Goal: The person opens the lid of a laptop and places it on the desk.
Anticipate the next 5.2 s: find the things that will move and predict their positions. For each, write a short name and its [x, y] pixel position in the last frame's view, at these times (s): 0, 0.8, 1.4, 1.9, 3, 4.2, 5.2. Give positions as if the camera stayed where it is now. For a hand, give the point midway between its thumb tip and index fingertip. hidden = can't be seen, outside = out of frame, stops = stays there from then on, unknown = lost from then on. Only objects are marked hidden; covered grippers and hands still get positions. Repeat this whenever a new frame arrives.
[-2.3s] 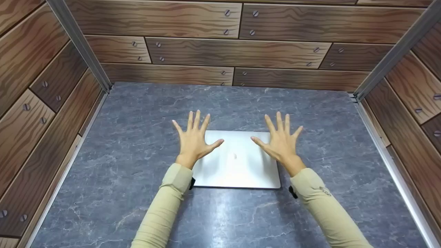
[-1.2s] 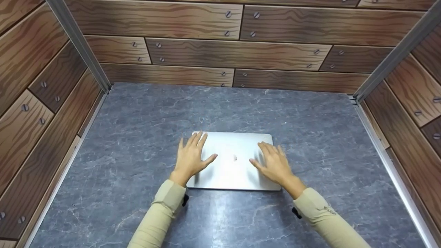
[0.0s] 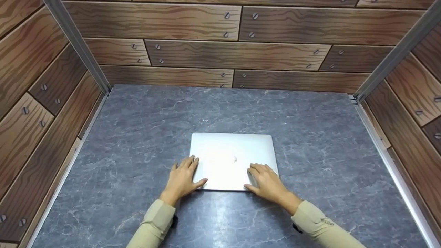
left hand: [210, 170] [204, 177] stops

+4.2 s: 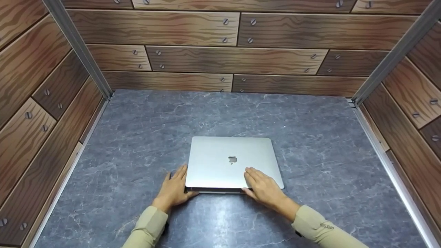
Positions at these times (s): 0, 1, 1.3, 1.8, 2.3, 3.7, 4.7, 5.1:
right hand: [249, 181] [251, 178] [251, 177] [252, 178] [252, 176] [252, 163] [253, 153] [252, 147]

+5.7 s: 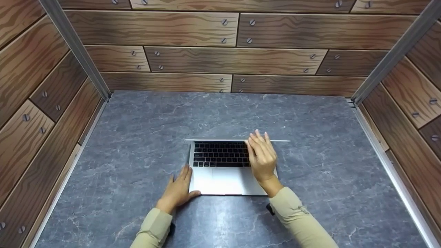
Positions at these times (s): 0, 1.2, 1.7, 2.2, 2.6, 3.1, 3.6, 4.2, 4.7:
silver laptop: [234, 163] [234, 162] [234, 162] [234, 161] [234, 158] [234, 157] [234, 154] [234, 152] [234, 150]
right hand: [253, 142] [251, 154] [253, 151] [253, 143] [252, 137] [252, 134] [252, 129] [251, 125] [249, 120]

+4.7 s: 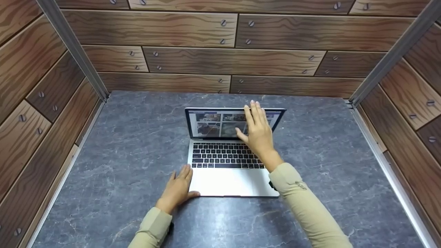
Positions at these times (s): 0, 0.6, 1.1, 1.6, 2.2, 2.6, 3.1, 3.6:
silver laptop: [233, 152] [233, 149] [233, 147] [232, 146] [233, 145] stops
right hand: [248, 121] [246, 113] [246, 110] [244, 105] unknown

